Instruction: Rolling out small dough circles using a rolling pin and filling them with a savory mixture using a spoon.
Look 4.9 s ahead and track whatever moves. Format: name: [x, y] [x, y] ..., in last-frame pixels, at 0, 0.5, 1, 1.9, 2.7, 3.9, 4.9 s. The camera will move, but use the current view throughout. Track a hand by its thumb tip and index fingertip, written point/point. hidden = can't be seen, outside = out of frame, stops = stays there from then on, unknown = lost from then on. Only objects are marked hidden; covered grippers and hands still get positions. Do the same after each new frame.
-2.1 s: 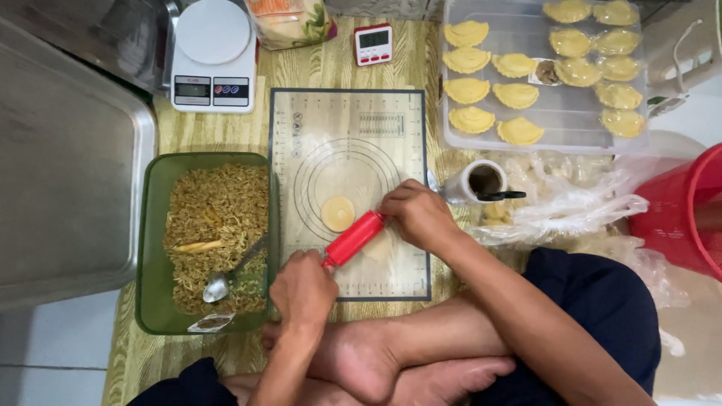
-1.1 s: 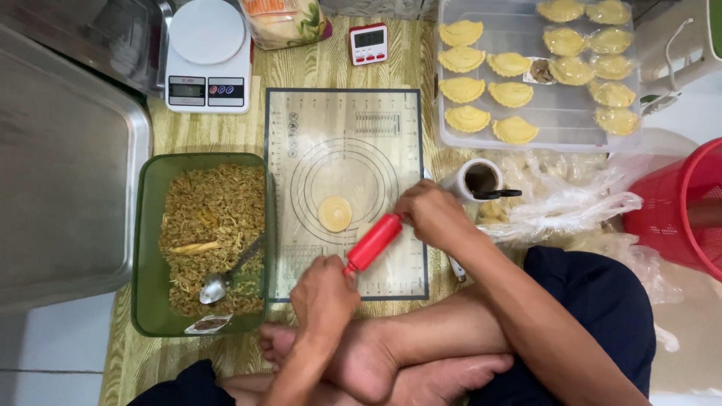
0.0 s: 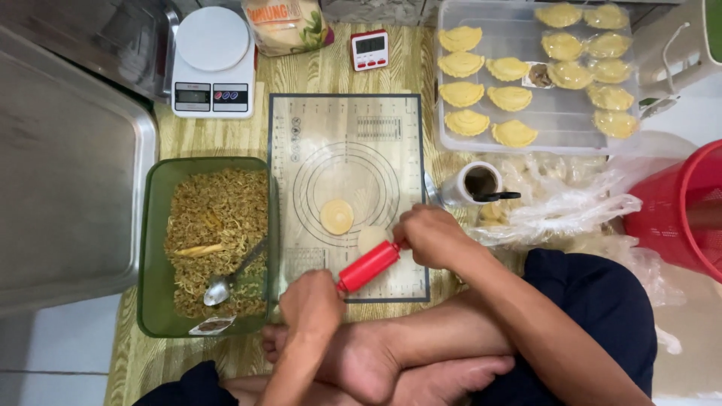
red rolling pin: [369, 266] [375, 241] [401, 189] [413, 187] stops
pale white dough circle: [373, 241] [373, 241] [373, 241] [373, 241] [372, 245] [372, 243] [328, 214]
left hand: [341, 296]/[328, 296] [339, 241]/[337, 237] [351, 278]/[359, 240] [351, 283]/[353, 245] [349, 276]/[352, 245] [367, 255]/[373, 237] [328, 227]/[320, 203]
right hand: [409, 244]/[409, 249] [397, 269]/[385, 231] [402, 208]/[428, 176] [378, 230]/[374, 225] [377, 234]/[372, 232] [388, 246]/[386, 242] [355, 219]/[349, 215]

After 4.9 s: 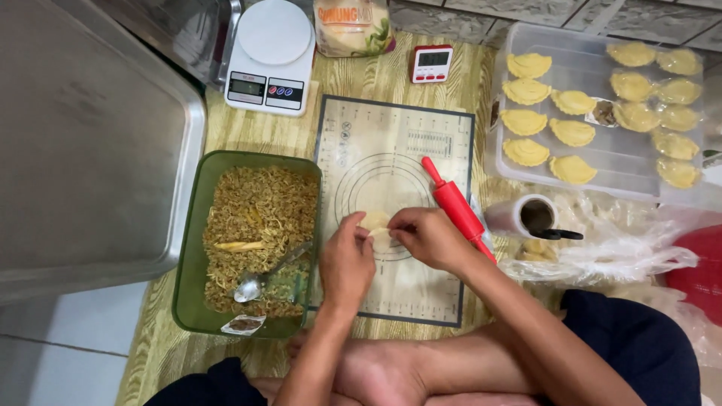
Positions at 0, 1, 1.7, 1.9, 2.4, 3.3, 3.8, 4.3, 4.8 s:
red rolling pin: [458, 211] [458, 211] [458, 211] [458, 211] [458, 211] [459, 195] [402, 227] stops
left hand: [370, 242]/[364, 216] [364, 226]/[357, 216] [359, 234]/[361, 216] [359, 235]/[364, 217] [361, 239]/[362, 209] [376, 238]/[373, 228] [370, 249]/[375, 214] [373, 248]/[371, 223] [374, 242]/[369, 219]
right hand: [397, 238]/[391, 232] [394, 227]/[393, 215] [394, 231]/[402, 220] [384, 232]/[388, 214] [382, 222]/[387, 214] [451, 230]/[460, 192] [427, 246]/[408, 209] [441, 238]/[433, 219] [437, 233]/[428, 210]

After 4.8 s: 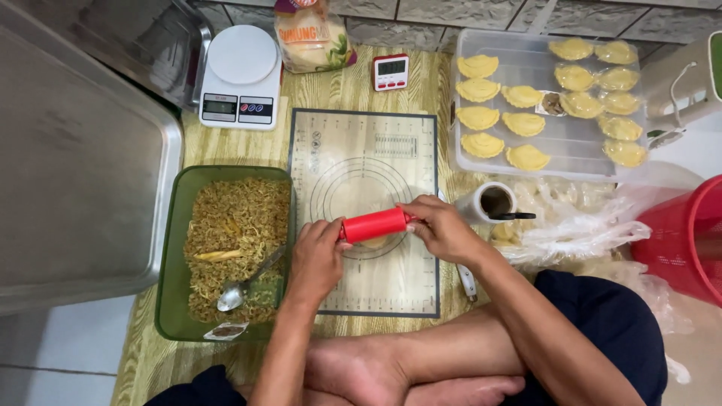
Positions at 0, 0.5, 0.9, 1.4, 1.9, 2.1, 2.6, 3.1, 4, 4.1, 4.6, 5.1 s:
red rolling pin: [373, 224] [372, 224] [371, 229] [372, 226] [370, 223] [373, 233] [383, 231] [370, 229] [370, 257] [370, 263] [379, 220] [380, 229]
left hand: [349, 243]/[342, 222] [349, 243]/[342, 226] [344, 235]/[339, 225] [351, 242]/[342, 222] [334, 241]/[339, 229] [335, 254]/[341, 243] [333, 239]/[344, 233] [330, 207]/[334, 215] [328, 249]/[331, 254] [329, 255]/[331, 256] [337, 202]/[343, 206] [335, 247]/[337, 241]
right hand: [406, 228]/[396, 208] [403, 232]/[393, 204] [402, 234]/[392, 214] [401, 234]/[395, 215] [409, 219]/[403, 215] [412, 229]/[408, 226] [426, 241]/[420, 239] [406, 255]/[406, 255] [411, 268]/[409, 269] [410, 272]/[408, 271] [411, 245]/[410, 243] [418, 225]/[411, 221]

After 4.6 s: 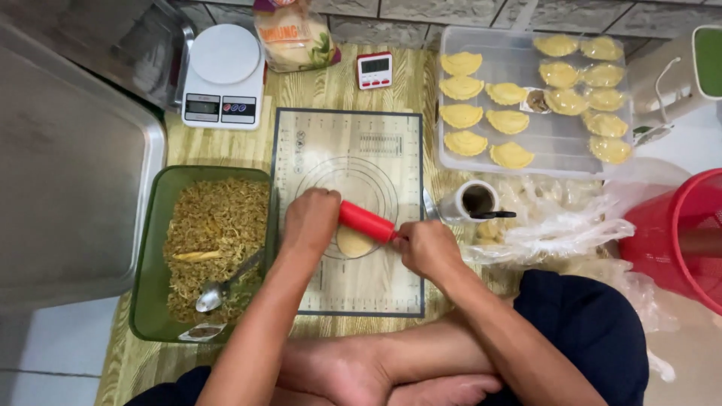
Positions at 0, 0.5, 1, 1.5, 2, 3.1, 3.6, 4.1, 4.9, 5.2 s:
red rolling pin: [365, 221] [365, 230] [362, 232] [365, 232] [380, 253] [355, 232] [345, 214] [360, 215] [363, 249] [364, 259]
left hand: [324, 203]/[330, 206] [321, 248]/[324, 241] [332, 274]/[336, 269] [342, 273]/[341, 270] [353, 292]/[355, 288] [321, 265]/[324, 266] [314, 244]/[316, 232] [315, 231]/[327, 216] [322, 266]/[326, 259] [323, 251]/[328, 250]
right hand: [398, 245]/[398, 243] [405, 225]/[398, 221] [387, 203]/[385, 204] [390, 204]/[386, 198] [405, 226]/[402, 221] [386, 216]/[390, 213] [379, 199]/[373, 194] [397, 218]/[396, 215] [413, 247]/[404, 246] [413, 280]/[404, 275]

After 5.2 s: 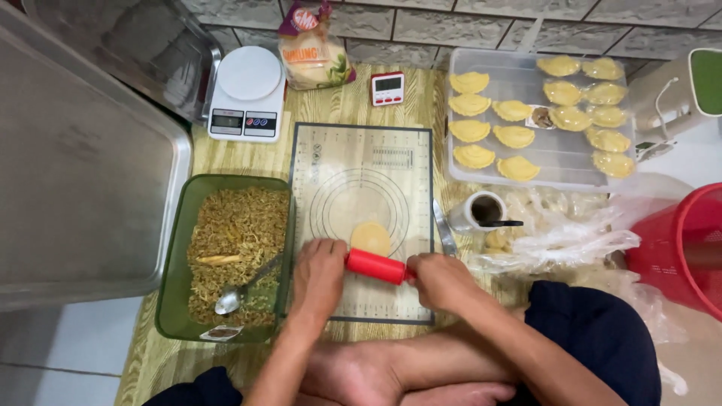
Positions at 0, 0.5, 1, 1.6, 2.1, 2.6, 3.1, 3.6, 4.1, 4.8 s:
red rolling pin: [376, 266] [385, 225] [363, 241] [366, 239] [364, 238] [357, 254] [368, 253] [370, 241] [370, 217] [380, 259]
left hand: [336, 257]/[340, 257] [360, 195]/[366, 194] [335, 203]/[336, 213] [345, 202]/[350, 204] [334, 207]/[341, 208] [325, 222]/[331, 228] [328, 234]/[332, 239] [330, 234]/[333, 234] [333, 219]/[331, 210] [347, 302]/[351, 293]
right hand: [423, 287]/[415, 283] [407, 264]/[411, 262] [383, 278]/[387, 283] [385, 275]/[392, 280] [395, 268]/[402, 271] [391, 282]/[395, 281] [406, 270]/[408, 273] [411, 250]/[410, 251] [408, 223]/[405, 217] [413, 233]/[407, 230]

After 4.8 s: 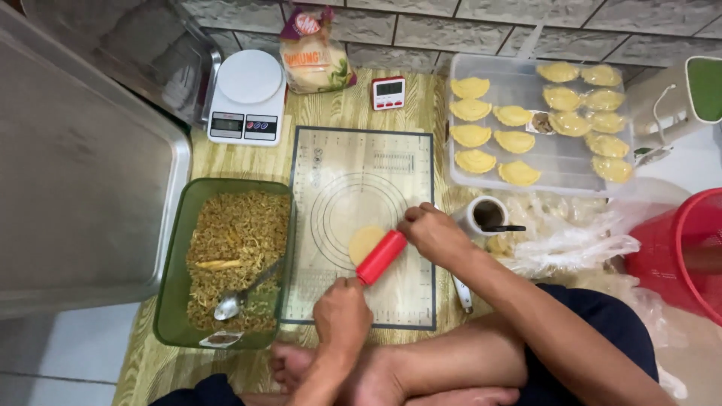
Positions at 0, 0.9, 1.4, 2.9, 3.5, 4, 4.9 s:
red rolling pin: [381, 257] [394, 262] [375, 240] [370, 252] [379, 235] [352, 251] [363, 234]
left hand: [348, 300]/[352, 291] [374, 305]/[374, 303] [356, 285]/[359, 285] [329, 272]/[336, 268] [347, 211]/[353, 208] [321, 218]/[322, 229] [320, 241]/[324, 243]
right hand: [413, 231]/[407, 228] [419, 232]/[418, 234] [395, 209]/[395, 213] [415, 249]/[413, 244] [413, 272]/[415, 270] [385, 282]/[391, 287] [405, 237]/[400, 232]

